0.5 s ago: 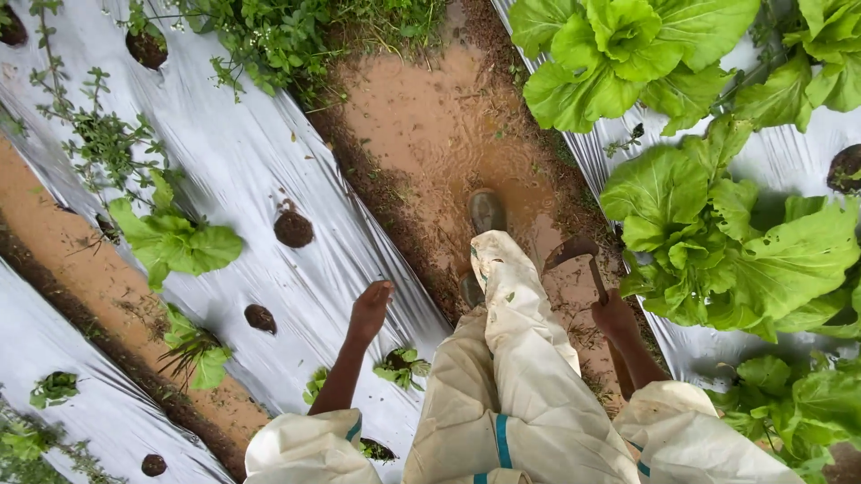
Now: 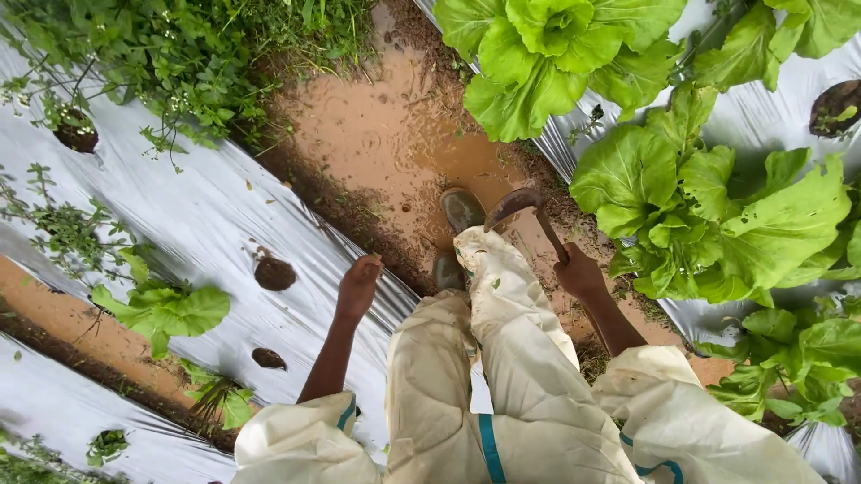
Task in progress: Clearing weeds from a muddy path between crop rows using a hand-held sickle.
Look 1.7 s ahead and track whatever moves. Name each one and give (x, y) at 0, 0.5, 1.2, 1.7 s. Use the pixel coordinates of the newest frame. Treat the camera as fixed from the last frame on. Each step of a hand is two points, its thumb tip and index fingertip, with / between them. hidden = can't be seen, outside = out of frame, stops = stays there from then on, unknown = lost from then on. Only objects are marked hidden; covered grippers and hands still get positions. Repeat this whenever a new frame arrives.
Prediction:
hand sickle with wooden handle: (545, 223) (564, 295) (494, 365) (493, 374)
left hand: (376, 263)/(380, 258) (378, 221)/(380, 221) (399, 150)/(397, 132) (459, 164)/(453, 152)
right hand: (558, 262)/(560, 253) (547, 319)/(557, 312) (480, 380)/(473, 387) (476, 391)/(468, 392)

